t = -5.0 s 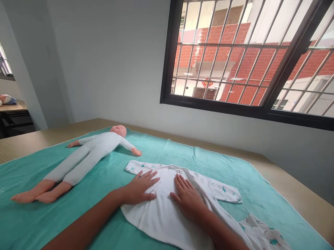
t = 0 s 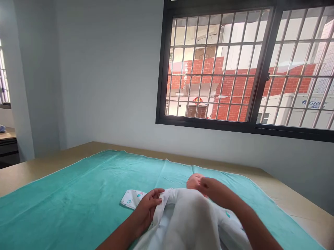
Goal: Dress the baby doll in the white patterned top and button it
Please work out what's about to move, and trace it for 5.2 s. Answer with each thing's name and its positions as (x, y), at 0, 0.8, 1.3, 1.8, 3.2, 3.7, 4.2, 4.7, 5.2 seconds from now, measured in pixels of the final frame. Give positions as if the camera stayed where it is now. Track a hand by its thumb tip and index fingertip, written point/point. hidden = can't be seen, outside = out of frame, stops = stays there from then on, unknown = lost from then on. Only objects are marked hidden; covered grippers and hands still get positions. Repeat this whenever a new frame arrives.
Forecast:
baby doll with white cloth body: (191, 222) (178, 225) (185, 219) (187, 232) (181, 230) (181, 230) (183, 232) (185, 222) (174, 229)
white patterned baby top: (159, 219) (160, 215) (167, 205) (170, 212) (168, 219) (169, 217) (170, 214) (171, 211) (184, 225)
left hand: (164, 200)/(165, 192) (172, 188)/(174, 175) (176, 227)/(190, 222) (181, 227)/(176, 236) (153, 198)/(155, 195) (164, 199)/(163, 201) unknown

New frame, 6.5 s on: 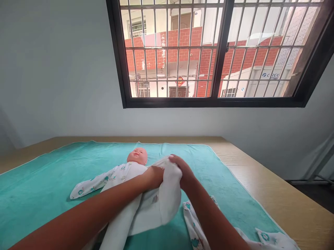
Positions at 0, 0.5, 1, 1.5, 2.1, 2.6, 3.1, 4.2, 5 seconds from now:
baby doll with white cloth body: hidden hidden (115, 198) (122, 196) stops
white patterned baby top: (149, 194) (133, 191) (119, 192) (114, 194) (100, 188) (88, 193) (107, 190) (115, 190) (115, 192)
right hand: (169, 160)/(172, 164) (139, 190)/(137, 185) (105, 237)/(102, 204) (98, 240)/(78, 244) unknown

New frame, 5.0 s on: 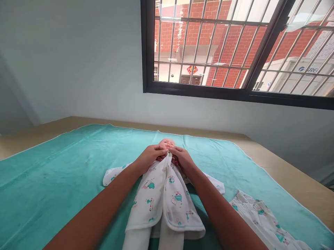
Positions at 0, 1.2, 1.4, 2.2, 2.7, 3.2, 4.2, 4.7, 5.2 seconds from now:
left hand: (169, 150)/(168, 155) (169, 150)/(169, 150) (170, 150)/(169, 150) (168, 153)/(170, 149) (161, 170)/(165, 167) (163, 173)/(164, 175) (162, 171)/(164, 172) (162, 171)/(166, 169) (163, 170)/(163, 173)
right hand: (170, 148)/(171, 155) (170, 152)/(169, 155) (170, 155)/(167, 154) (169, 153)/(169, 155) (163, 175)/(173, 176) (166, 177)/(171, 179) (170, 174)/(166, 174) (170, 168)/(166, 159) (171, 167)/(169, 162)

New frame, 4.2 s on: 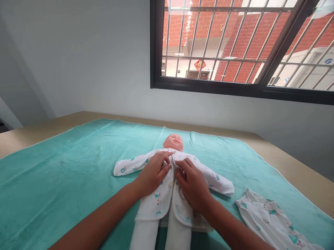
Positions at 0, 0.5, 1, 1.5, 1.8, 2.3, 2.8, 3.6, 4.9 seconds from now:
right hand: (178, 169)/(174, 168) (178, 163)/(174, 154) (179, 162)/(176, 157) (177, 166)/(181, 174) (177, 164)/(178, 170) (176, 166)/(179, 175) (176, 167)/(177, 175) (175, 171)/(176, 172) (175, 172)/(176, 169)

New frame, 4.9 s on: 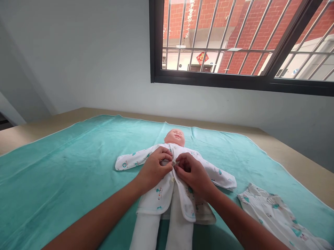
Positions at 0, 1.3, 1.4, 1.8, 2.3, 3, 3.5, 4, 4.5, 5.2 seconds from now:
left hand: (172, 162)/(174, 165) (173, 161)/(174, 167) (173, 160)/(174, 166) (175, 161)/(176, 167) (170, 162)/(172, 168) (172, 160)/(173, 167) (171, 159)/(175, 157) (167, 160)/(174, 159) (165, 159)/(176, 156) (171, 169)/(172, 171)
right hand: (177, 166)/(178, 163) (177, 166)/(176, 163) (177, 166)/(176, 163) (179, 165)/(176, 163) (177, 166)/(174, 164) (178, 162)/(175, 161) (179, 163)/(178, 162) (181, 166)/(176, 166) (172, 191)/(173, 185) (176, 181)/(185, 191)

